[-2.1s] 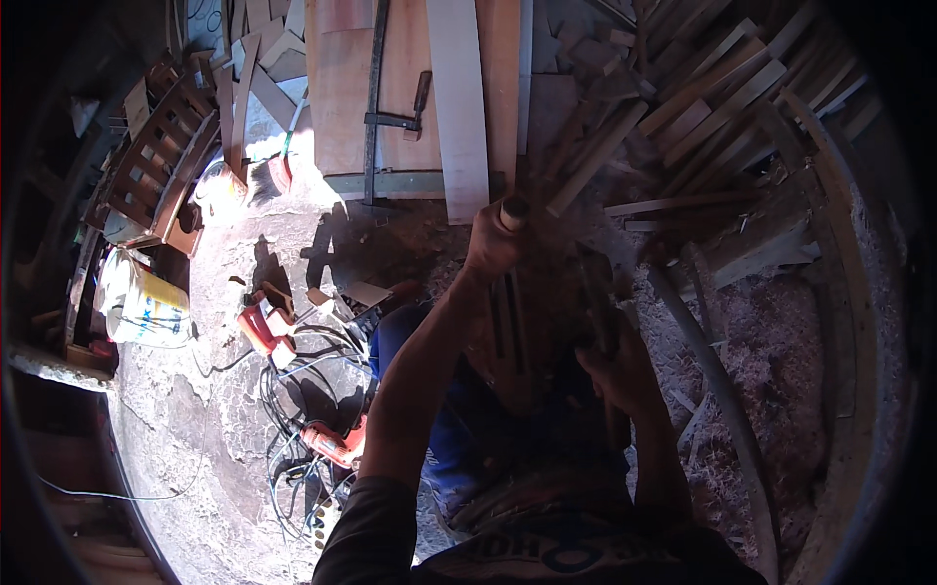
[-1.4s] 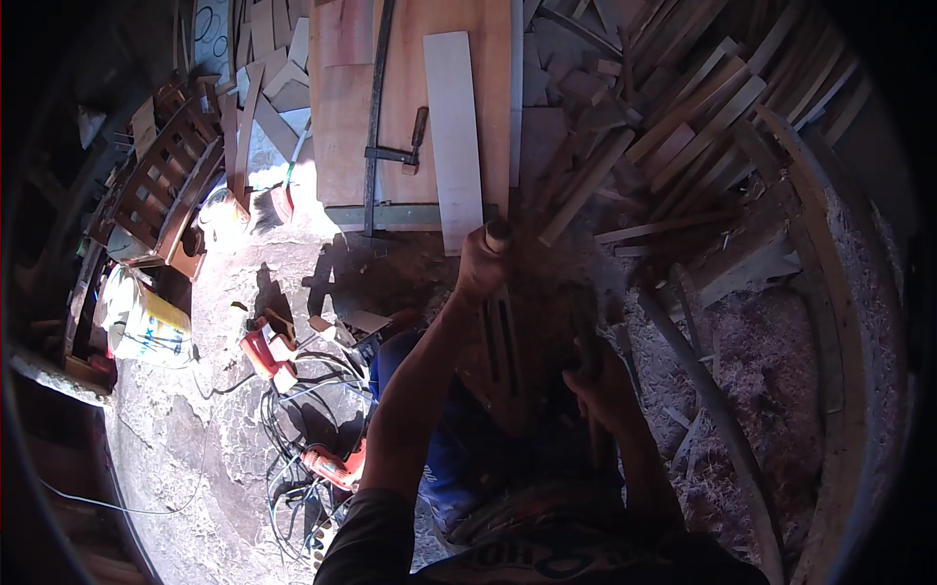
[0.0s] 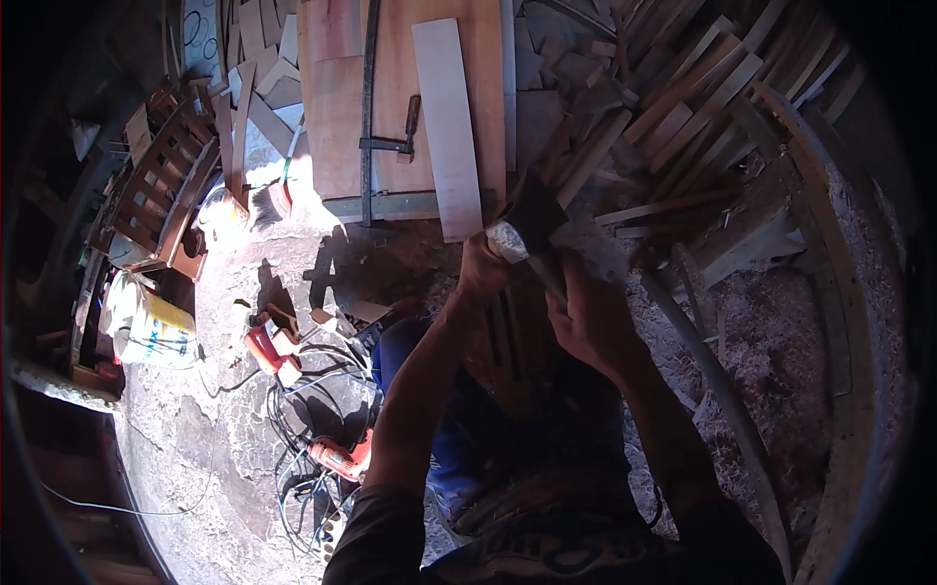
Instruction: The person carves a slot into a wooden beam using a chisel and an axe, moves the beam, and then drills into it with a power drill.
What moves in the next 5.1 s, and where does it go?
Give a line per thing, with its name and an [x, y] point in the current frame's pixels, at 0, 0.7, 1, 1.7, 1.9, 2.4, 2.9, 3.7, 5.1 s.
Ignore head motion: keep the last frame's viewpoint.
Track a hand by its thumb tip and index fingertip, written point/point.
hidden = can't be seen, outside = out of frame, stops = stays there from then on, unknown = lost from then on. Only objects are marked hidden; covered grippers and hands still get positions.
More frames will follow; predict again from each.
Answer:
axe with wooden handle: [542, 256] [514, 238] [507, 262] [543, 306] [577, 318] [578, 322] [559, 276] [541, 222] [543, 286]
chisel with smooth round wooden handle: [493, 252] [490, 261] [484, 271] [518, 355] [507, 301] [493, 228] [495, 232] [494, 234] [533, 356]
left hand: [523, 255]/[524, 230] [519, 268]/[516, 246] [519, 266]/[515, 245] [538, 352]/[541, 332] [539, 306]/[532, 295] [521, 228]/[516, 217] [522, 236]/[514, 222] [524, 244]/[517, 229] [541, 338]/[542, 320]
right hand: [554, 306]/[556, 263] [536, 285]/[533, 242] [531, 287]/[529, 242] [556, 335]/[560, 288] [567, 345]/[578, 297] [564, 350]/[571, 306] [548, 312]/[555, 270] [543, 270]/[548, 223] [554, 313]/[557, 268]

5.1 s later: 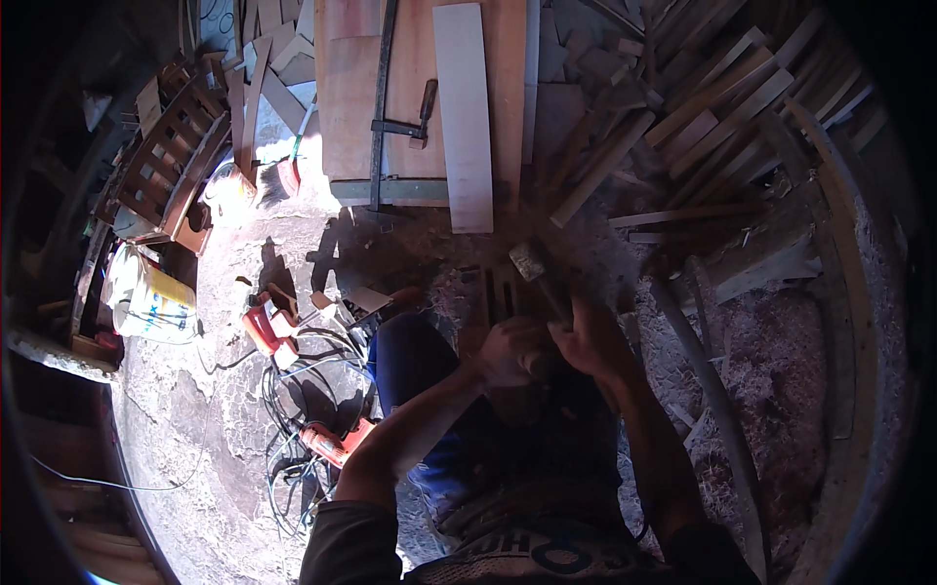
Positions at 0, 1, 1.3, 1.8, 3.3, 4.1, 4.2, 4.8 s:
axe with wooden handle: [549, 290] [577, 315] [532, 235] [525, 221] [524, 225] [589, 344] [589, 340] [563, 312]
chisel with smooth round wooden handle: [533, 361] [502, 219] [490, 245] [486, 238] [489, 232] [462, 213] stops
left hand: [542, 342]/[545, 324] [530, 220]/[524, 210] [531, 239]/[531, 213] [526, 247]/[523, 219] [525, 239]/[521, 217] [492, 205]/[461, 189] [492, 208]/[479, 209] [491, 210]/[485, 213]
right hand: [558, 319]/[565, 272] [562, 347]/[572, 304] [549, 286]/[550, 243] [548, 258]/[546, 209] [543, 276]/[548, 237] [569, 365]/[581, 337] [567, 365]/[579, 337] [551, 337]/[559, 294]

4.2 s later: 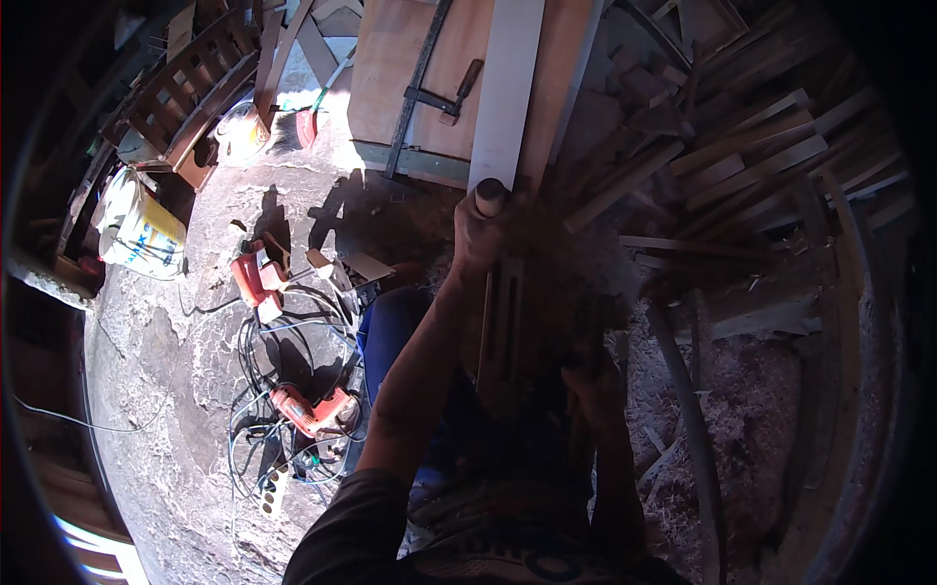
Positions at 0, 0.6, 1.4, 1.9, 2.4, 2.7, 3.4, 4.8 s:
axe with wooden handle: [589, 351] [570, 318] [519, 185] [513, 185] [540, 238] [559, 254] [518, 215] [546, 280]
chisel with smooth round wooden handle: [488, 205] [486, 201] [486, 210] [491, 207] [481, 206] [477, 228] [497, 235] [482, 240]
left hand: [523, 200]/[509, 197] [519, 202]/[512, 203] [512, 206]/[513, 197] [515, 210]/[519, 202] [511, 214]/[512, 205] [508, 231]/[511, 228] [512, 240]/[515, 222] [510, 241]/[511, 236]
right hand: [564, 372]/[578, 346] [554, 341]/[570, 299] [550, 228]/[545, 185] [555, 233]/[540, 183] [550, 275]/[557, 228] [559, 290]/[570, 246] [551, 259]/[534, 217] [552, 311]/[558, 265]

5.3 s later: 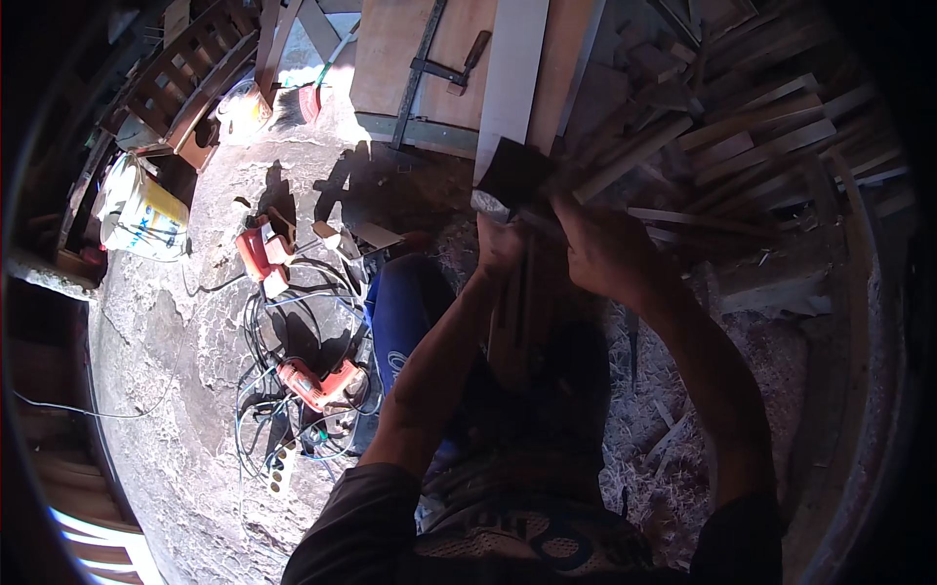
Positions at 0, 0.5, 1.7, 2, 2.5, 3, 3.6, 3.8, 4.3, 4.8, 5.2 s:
axe with wooden handle: [533, 202] [541, 223] [519, 221] [529, 223] [562, 171] [578, 281] [586, 304] [562, 276] [543, 256] [562, 285] [602, 309]
chisel with smooth round wooden handle: [502, 221] [507, 242] [494, 247] [502, 247] [508, 231] [494, 241] [495, 239] [506, 247] [506, 276] [508, 293] [485, 249]
left hand: [531, 214]/[539, 195] [536, 229]/[542, 210] [527, 224]/[530, 212] [534, 228]/[537, 209] [537, 230]/[538, 217] [536, 249]/[537, 238] [532, 241]/[530, 229] [532, 248]/[531, 233] [539, 249]/[541, 235] [534, 280]/[533, 273] [521, 249]/[521, 243]
right hand: [578, 244]/[563, 204] [566, 266]/[561, 217] [576, 260]/[557, 222] [584, 258]/[563, 218] [584, 242]/[584, 193] [566, 313]/[583, 264] [566, 337]/[583, 281] [571, 313]/[574, 257] [583, 285]/[572, 240] [575, 311]/[579, 255] [575, 333]/[593, 279]

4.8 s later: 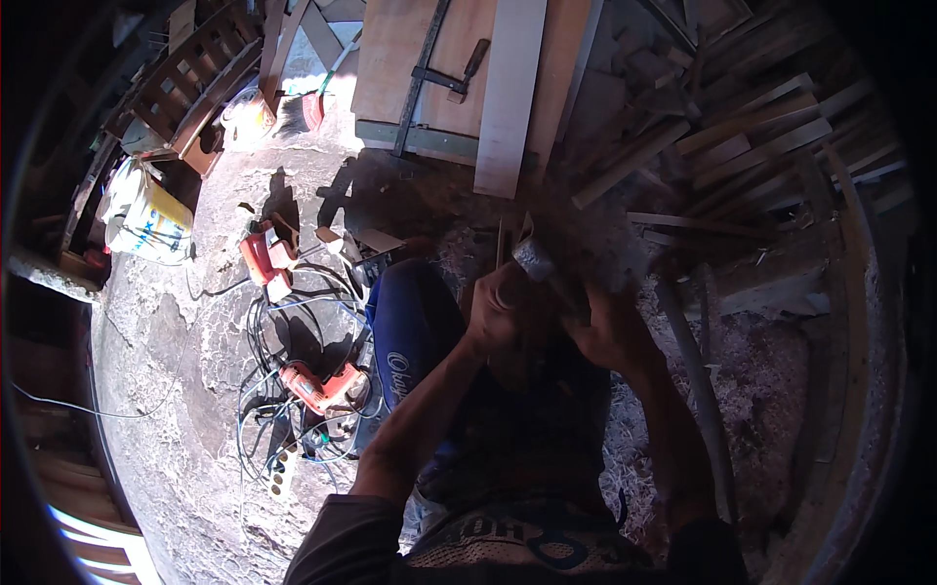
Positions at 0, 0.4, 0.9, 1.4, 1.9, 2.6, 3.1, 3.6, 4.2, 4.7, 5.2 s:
axe with wooden handle: [559, 287] [599, 310] [566, 298] [522, 251] [546, 276] [583, 321] [533, 282] [561, 266] [608, 316] [564, 278] [550, 301]
chisel with smooth round wooden handle: [507, 295] [484, 253] [494, 255] [488, 281] [505, 289] [492, 268] [498, 301] [508, 290] [480, 264] [494, 267] [482, 270]
left hand: [532, 283]/[531, 276] [519, 252]/[519, 246] [528, 257]/[527, 250] [523, 274]/[528, 258] [542, 282]/[544, 271] [528, 273]/[521, 268] [530, 282]/[532, 260] [541, 291]/[542, 277] [517, 269]/[516, 262] [524, 270]/[525, 261] [522, 276]/[527, 272]
right hand: [572, 312]/[575, 257] [573, 333]/[590, 281] [567, 330]/[573, 272] [566, 299]/[552, 255] [577, 314]/[572, 265] [573, 349]/[581, 298] [573, 325]/[565, 275] [583, 324]/[577, 267] [578, 349]/[591, 306] [564, 321]/[576, 264] [554, 334]/[565, 281]

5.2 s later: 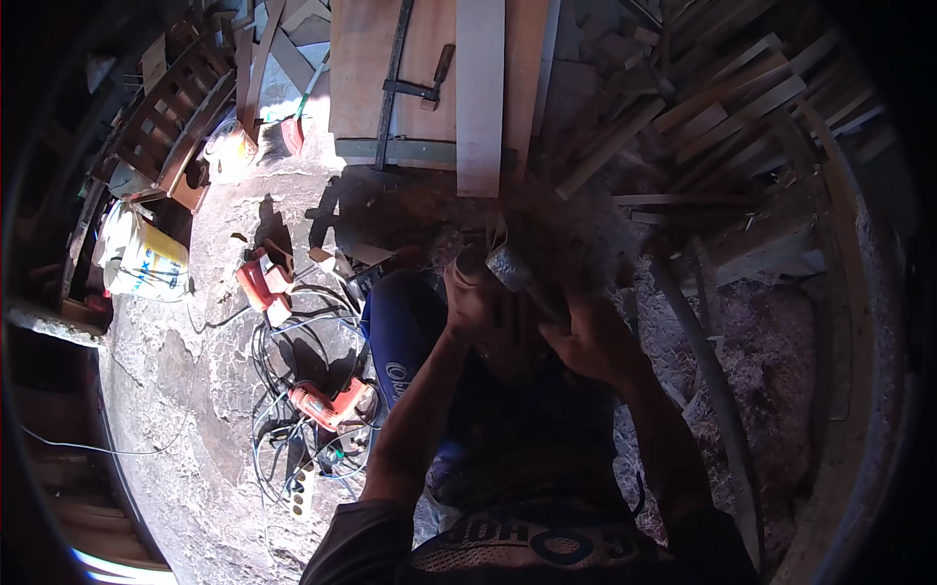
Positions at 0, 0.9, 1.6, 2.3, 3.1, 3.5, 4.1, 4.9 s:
axe with wooden handle: [539, 292] [591, 308] [618, 421] [609, 424] [635, 393] [618, 349] [580, 285] [582, 248]
chisel with smooth round wooden handle: [470, 271] [467, 242] hidden hidden hidden hidden hidden hidden
chisel with mushroomed handle end: hidden hidden hidden hidden [489, 159] [476, 166] [487, 203] [495, 215]
left hand: [510, 271]/[515, 267] [521, 243]/[513, 226] [602, 308]/[601, 296] [636, 317]/[629, 302] [526, 164]/[511, 145] [515, 166]/[501, 153] [518, 204]/[514, 194] [517, 189]/[517, 188]
right hand: [547, 325]/[552, 271] [588, 334]/[604, 303] [602, 425]/[618, 421] [586, 432]/[602, 423] [620, 396]/[626, 396] [600, 365]/[609, 359] [566, 303]/[578, 271] [565, 269]/[575, 233]

